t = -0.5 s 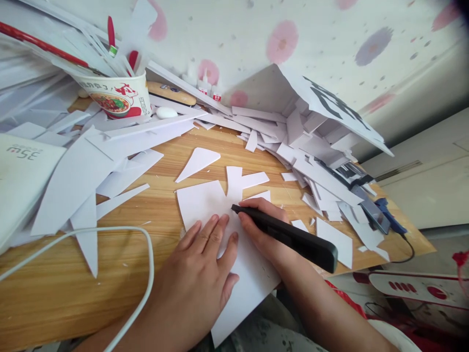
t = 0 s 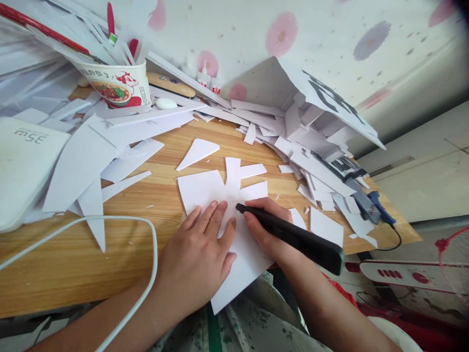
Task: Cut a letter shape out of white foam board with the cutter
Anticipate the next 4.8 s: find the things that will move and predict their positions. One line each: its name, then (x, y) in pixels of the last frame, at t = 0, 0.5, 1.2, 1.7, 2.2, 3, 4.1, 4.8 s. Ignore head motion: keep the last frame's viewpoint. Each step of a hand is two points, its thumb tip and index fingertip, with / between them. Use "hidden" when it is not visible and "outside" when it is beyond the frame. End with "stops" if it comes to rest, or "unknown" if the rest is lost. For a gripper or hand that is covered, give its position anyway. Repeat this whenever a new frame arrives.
black cutter: (293, 236) (305, 251) (331, 286) (349, 315) (335, 330) (349, 300) (327, 266) (307, 221)
white foam board with letter cutout: (231, 238) (230, 233) (231, 229) (235, 225) (239, 224) (273, 245) (252, 264) (236, 250)
left hand: (233, 247)/(234, 220) (232, 248)/(235, 220) (235, 247)/(243, 221) (230, 246)/(241, 221) (228, 244)/(241, 220) (263, 316)/(286, 283) (240, 257)/(243, 224) (237, 237)/(247, 217)
right hand: (247, 214)/(246, 208) (255, 228)/(255, 221) (269, 250)/(266, 245) (277, 270)/(275, 264) (285, 297)/(282, 293) (318, 293)/(292, 267) (315, 264)/(308, 262) (272, 206)/(275, 204)

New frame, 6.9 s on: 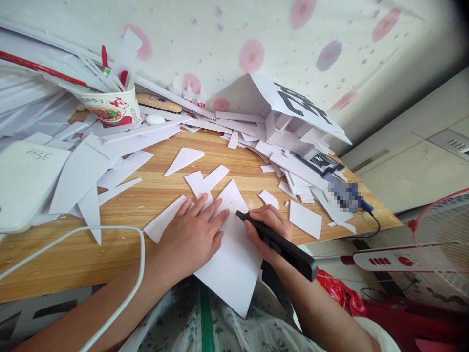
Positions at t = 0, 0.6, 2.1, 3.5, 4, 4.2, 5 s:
black cutter: (279, 244) (295, 257) (329, 268) (323, 238) (323, 235) (323, 232) (334, 260)
left hand: (221, 228)/(228, 211) (219, 229)/(227, 213) (220, 230)/(230, 212) (244, 257)/(254, 231) (243, 257)/(255, 231) (244, 258)/(256, 231) (229, 316)/(213, 337)
right hand: (248, 224)/(249, 221) (260, 236)/(260, 234) (283, 262)/(282, 255) (298, 256)/(291, 246) (299, 253)/(294, 243) (307, 252)/(294, 243) (301, 259)/(296, 260)

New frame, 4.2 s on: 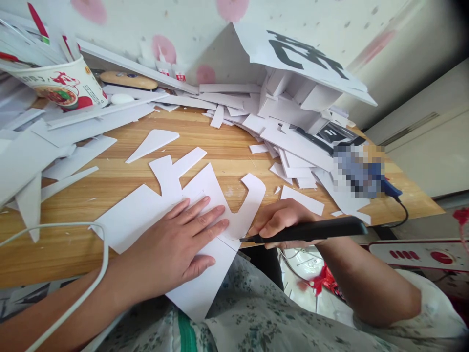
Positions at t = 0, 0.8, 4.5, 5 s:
black cutter: (306, 232) (319, 268) (225, 284) (224, 275)
white foam board with letter cutout: (181, 235) (179, 230) (85, 236) (99, 233)
left hand: (211, 256)/(228, 226) (171, 330)/(153, 351) unknown
right hand: (282, 256)/(265, 245) (274, 265)/(269, 264) (184, 280)/(202, 279) (187, 271)/(196, 279)

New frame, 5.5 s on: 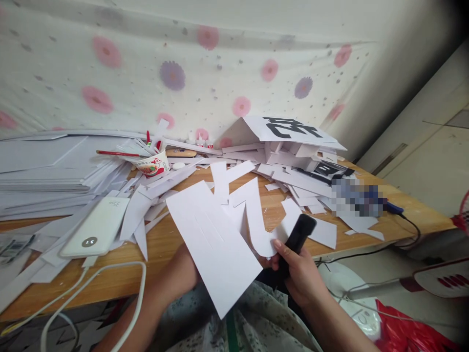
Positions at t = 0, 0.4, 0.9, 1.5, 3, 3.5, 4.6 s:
black cutter: (293, 246) (309, 252) (253, 195) (253, 199) (267, 181) (311, 240) (267, 213)
white foam board with letter cutout: (224, 232) (217, 241) (223, 245) (226, 246) (225, 242) (224, 239) (241, 253)
left hand: (211, 247)/(219, 243) (167, 228)/(175, 225) (234, 261)/(234, 230) (233, 267)/(235, 229) (229, 253)/(228, 229) (212, 276)/(218, 259) (240, 244)/(240, 225)
right hand: (274, 241)/(276, 259) (296, 241)/(287, 258) (237, 207)/(237, 203) (237, 217)/(232, 210) (246, 196)/(245, 192) (284, 237)/(285, 236) (244, 212)/(244, 210)

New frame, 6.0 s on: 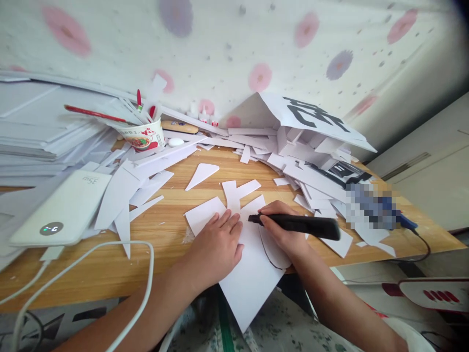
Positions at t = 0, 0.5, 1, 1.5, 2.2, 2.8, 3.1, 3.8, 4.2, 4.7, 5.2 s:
black cutter: (296, 224) (342, 266) (346, 268) (281, 212) (274, 225) (270, 228) (273, 235) (285, 226) (273, 207) (259, 196) (254, 198)
left hand: (240, 242)/(243, 224) (202, 231)/(205, 212) (193, 244)/(195, 225) (216, 252)/(222, 233) (220, 253)/(227, 230) (221, 253)/(227, 230) (221, 253)/(226, 230) (220, 252)/(223, 229) (228, 281)/(225, 241) (210, 271)/(226, 243) (213, 266)/(225, 242)
right hand: (264, 214)/(264, 213) (305, 259)/(302, 257) (309, 255)/(308, 256) (252, 210)/(253, 210) (242, 216)/(242, 212) (239, 219)/(239, 216) (241, 222)/(240, 220) (253, 217)/(254, 213) (250, 217)/(245, 210) (233, 201)/(242, 206) (229, 206)/(235, 210)

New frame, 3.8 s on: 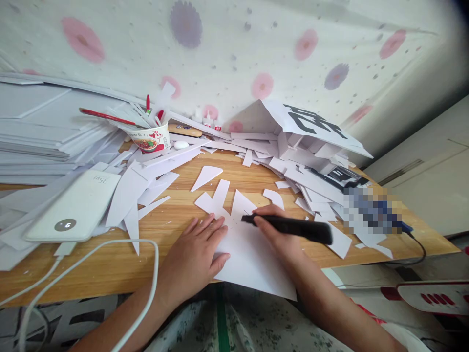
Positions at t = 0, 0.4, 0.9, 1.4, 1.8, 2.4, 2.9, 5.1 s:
black cutter: (289, 226) (277, 207) (263, 197) (258, 199) (259, 196) (263, 196) (259, 195) (446, 285)
white foam board with letter cutout: (243, 249) (246, 248) (245, 249) (244, 249) (244, 247) (244, 247) (243, 247) (288, 263)
left hand: (225, 252)/(228, 230) (233, 280)/(230, 241) (215, 271)/(230, 243) (219, 265)/(230, 242) (220, 261)/(229, 244) (219, 262)/(229, 244) (216, 272)/(229, 244) (247, 189)/(244, 156)
right hand: (258, 217)/(258, 214) (255, 217)/(251, 210) (238, 202)/(247, 207) (235, 207)/(240, 211) (237, 204)/(243, 206) (241, 202)/(248, 204) (244, 199)/(250, 202) (347, 265)/(347, 251)

